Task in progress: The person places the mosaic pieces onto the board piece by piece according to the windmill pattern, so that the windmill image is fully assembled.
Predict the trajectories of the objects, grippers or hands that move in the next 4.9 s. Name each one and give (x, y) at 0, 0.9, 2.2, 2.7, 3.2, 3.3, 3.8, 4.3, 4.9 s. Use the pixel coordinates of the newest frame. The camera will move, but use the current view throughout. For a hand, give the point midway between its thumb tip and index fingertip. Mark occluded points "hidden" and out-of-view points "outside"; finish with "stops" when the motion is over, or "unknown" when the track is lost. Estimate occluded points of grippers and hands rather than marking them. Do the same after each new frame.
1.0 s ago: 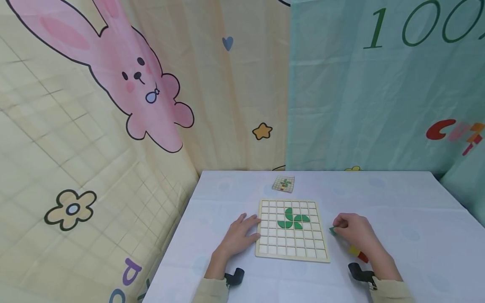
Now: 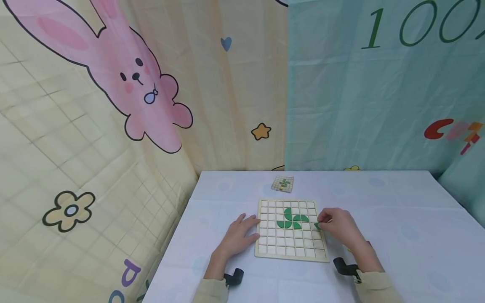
green quarter-circle tile: (318, 226) (304, 229) (298, 233) stops
right hand: (318, 226) (305, 227) (299, 231) (301, 230) (311, 225) (313, 224) (326, 227) (341, 229) (357, 235)

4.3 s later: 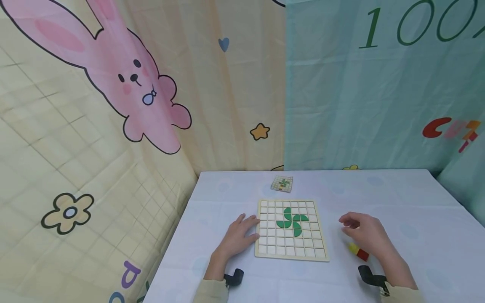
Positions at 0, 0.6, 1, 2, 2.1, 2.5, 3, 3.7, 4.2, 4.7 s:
red square tile: (366, 244) (366, 244) (366, 244) (366, 241) (365, 239) (353, 232) (336, 226) (323, 224) (315, 224) (305, 226)
right hand: (341, 228) (357, 235) (361, 243) (365, 242) (364, 240) (353, 232) (336, 227) (322, 224) (313, 224) (304, 226)

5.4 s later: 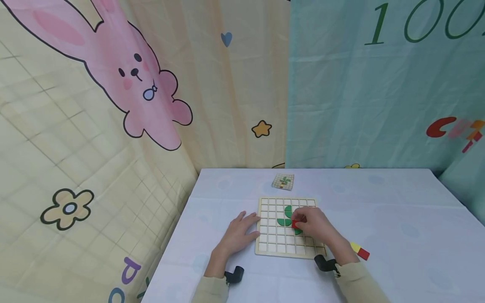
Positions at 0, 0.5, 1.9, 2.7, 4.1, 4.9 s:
right hand: (293, 225) (287, 229) (297, 224) (313, 227) (345, 243) (350, 248)

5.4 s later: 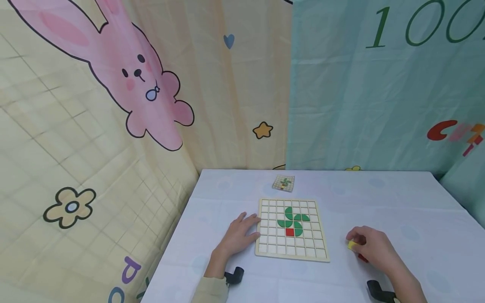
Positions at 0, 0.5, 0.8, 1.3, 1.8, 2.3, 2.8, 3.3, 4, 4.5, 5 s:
yellow square tile: (352, 245) (348, 243) (344, 241) (335, 238) (325, 235) (316, 233) (307, 233) (297, 235) (290, 239) stops
right hand: (350, 246) (346, 243) (342, 240) (333, 237) (322, 235) (313, 232) (303, 232) (293, 235) (287, 239) stops

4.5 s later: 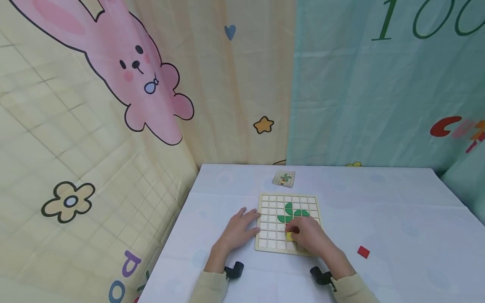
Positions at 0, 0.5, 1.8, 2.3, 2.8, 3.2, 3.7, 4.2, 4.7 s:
right hand: (287, 236) (287, 238) (309, 231) (320, 233) (332, 234) (339, 236) (350, 242) (356, 250) (359, 253)

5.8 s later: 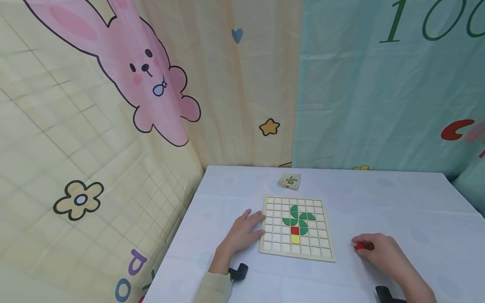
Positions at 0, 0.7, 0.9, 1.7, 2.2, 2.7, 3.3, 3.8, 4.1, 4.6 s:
red square tile: (359, 247) (346, 241) (342, 240) (325, 241) (315, 241) (307, 240) (297, 242) (294, 245) stops
right hand: (354, 250) (343, 245) (338, 244) (322, 242) (312, 242) (303, 241) (294, 242) (293, 245) (292, 248) (293, 251)

